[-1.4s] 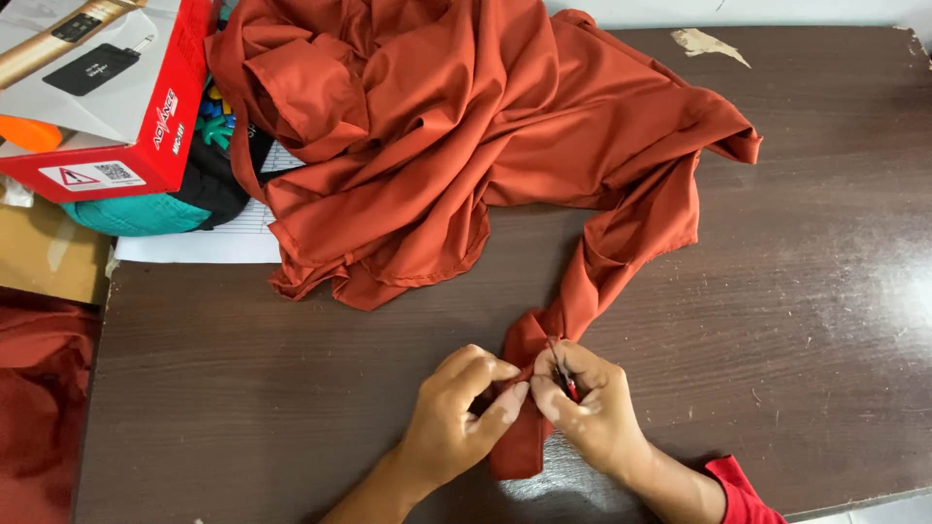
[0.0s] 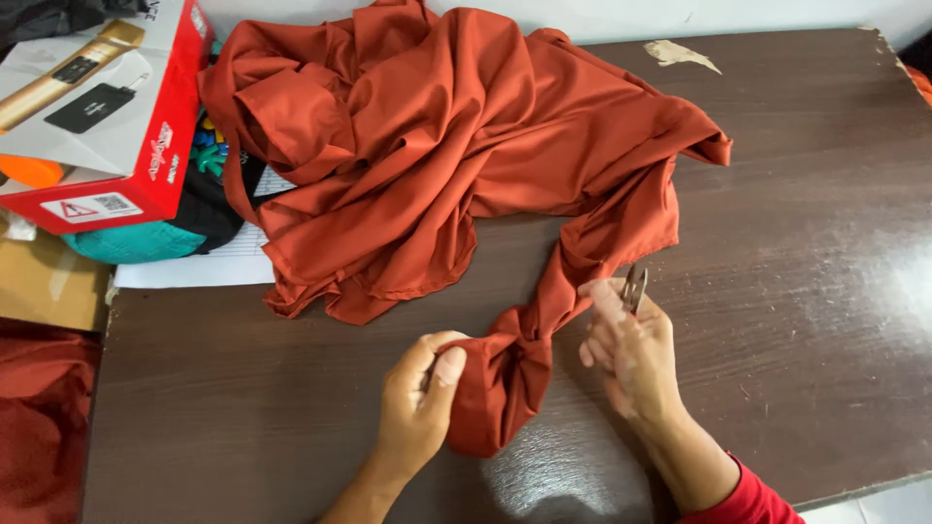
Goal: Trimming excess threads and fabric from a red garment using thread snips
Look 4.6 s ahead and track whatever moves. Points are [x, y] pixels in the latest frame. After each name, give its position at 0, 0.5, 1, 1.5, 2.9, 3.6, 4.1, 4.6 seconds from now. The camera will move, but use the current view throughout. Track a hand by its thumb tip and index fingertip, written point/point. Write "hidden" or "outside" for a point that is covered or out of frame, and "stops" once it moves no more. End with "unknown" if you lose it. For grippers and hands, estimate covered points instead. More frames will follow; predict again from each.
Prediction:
red and black thread snips: [633, 293] [564, 339] [558, 335] [561, 324] [554, 368] [553, 355] [573, 327] [600, 323]
left hand: [455, 356]/[467, 344] [420, 345]/[438, 343] [420, 339]/[426, 320] [443, 347]/[448, 334] [487, 385]/[496, 371] [466, 365]/[473, 347] [452, 349]/[460, 321] [380, 343]/[386, 302]
right hand: [594, 286]/[587, 299] [533, 350]/[528, 349] [528, 337]/[519, 329] [543, 321]/[550, 333] [537, 360]/[527, 358] [522, 361]/[506, 355] [527, 360]/[533, 346] [559, 340]/[557, 320]

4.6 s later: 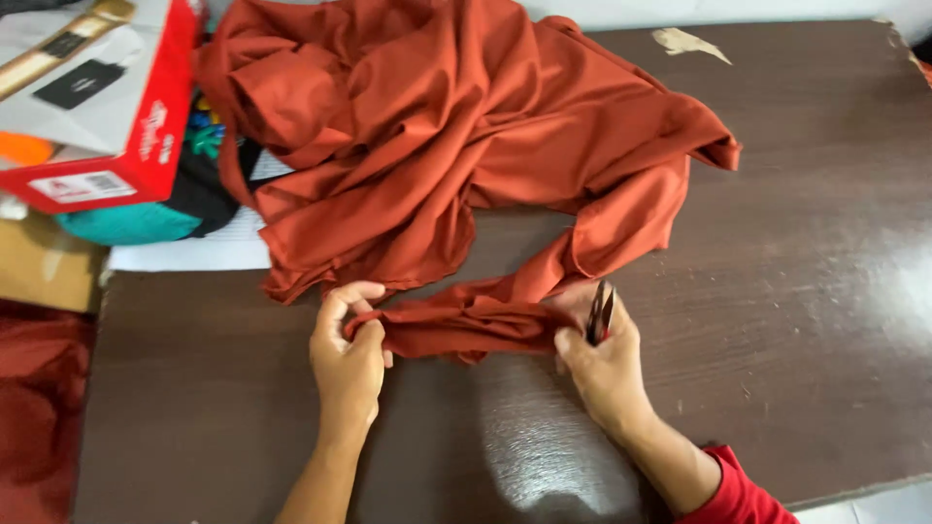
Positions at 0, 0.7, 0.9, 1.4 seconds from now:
red and black thread snips: [599, 316] [627, 274] [638, 263] [630, 271]
left hand: [375, 332]/[381, 290] [349, 316]/[337, 300] [496, 419]/[494, 377] [447, 378]/[454, 381]
right hand: [557, 332]/[555, 311] [586, 265]/[577, 271] [596, 255]/[605, 266] [591, 262]/[596, 270]

